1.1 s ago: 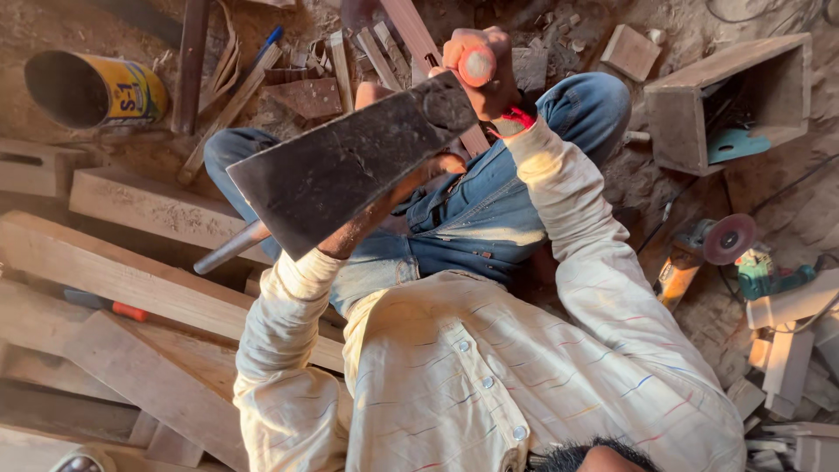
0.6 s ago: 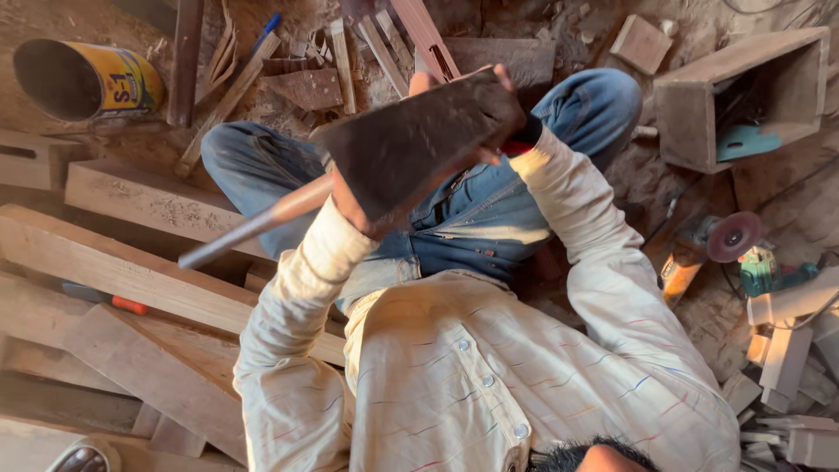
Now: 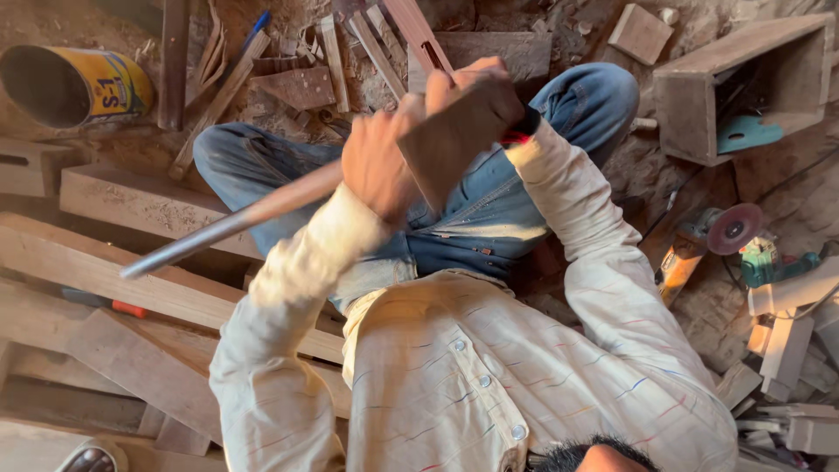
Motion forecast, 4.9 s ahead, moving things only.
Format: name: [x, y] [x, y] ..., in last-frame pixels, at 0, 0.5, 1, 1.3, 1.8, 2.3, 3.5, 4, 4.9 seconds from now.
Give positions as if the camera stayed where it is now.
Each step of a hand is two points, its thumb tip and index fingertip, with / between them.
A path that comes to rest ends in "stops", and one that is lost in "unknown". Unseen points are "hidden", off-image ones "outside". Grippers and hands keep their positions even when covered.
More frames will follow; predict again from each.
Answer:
adze with metal head and long handle: [419, 151] [412, 121] [325, 169] [322, 186] [388, 111] [369, 107] [244, 178] [273, 178] [283, 178]
wide chisel with red handle: hidden hidden [509, 32] [491, 64] [467, 107] [447, 141] [452, 22] stops
narrow chisel with brown wooden handle: hidden hidden hidden hidden hidden hidden hidden outside [477, 25]
left hand: [473, 147]/[449, 75] [471, 131]/[443, 67] [481, 142]/[426, 32] [415, 193]/[358, 99] [469, 133]/[462, 81] [477, 134]/[452, 72] [289, 196]/[236, 126] [334, 167]/[254, 116] [372, 149]/[310, 93]
right hand: [439, 131]/[453, 111] [441, 118]/[454, 103] [483, 27]/[478, 44] [451, 47]/[448, 65] [450, 32]/[452, 58] [435, 108]/[442, 109] outside outside [482, 46]/outside

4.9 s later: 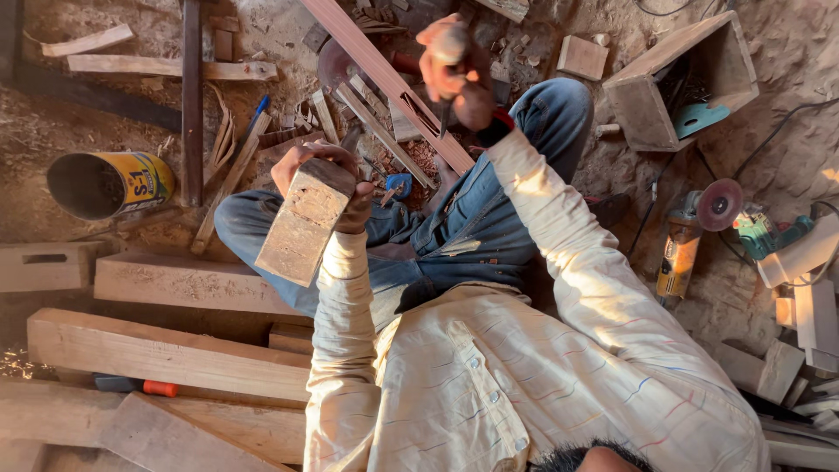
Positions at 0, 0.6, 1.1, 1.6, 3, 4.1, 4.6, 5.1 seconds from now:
adze with metal head and long handle: [308, 216] [305, 215] [303, 215] [303, 212] [335, 191] [306, 126] [263, 147] [248, 167]
narrow chisel with brown wooden handle: [448, 68] [465, 88] [469, 86] [423, 108] hidden hidden [469, 173] [490, 152]
left hand: [381, 177]/[322, 142] [367, 184]/[304, 152] [361, 182]/[294, 149] [361, 163]/[294, 149] [446, 192]/[419, 141] [444, 132]/[377, 39] [345, 121]/[293, 75] [305, 142]/[253, 103]
right hand: [456, 82]/[428, 40] [436, 89]/[446, 89] [443, 91]/[450, 89] [395, 125]/[409, 118] [421, 151]/[419, 129] [321, 55]/[314, 18] [478, 200]/[485, 190] [505, 191]/[501, 157]

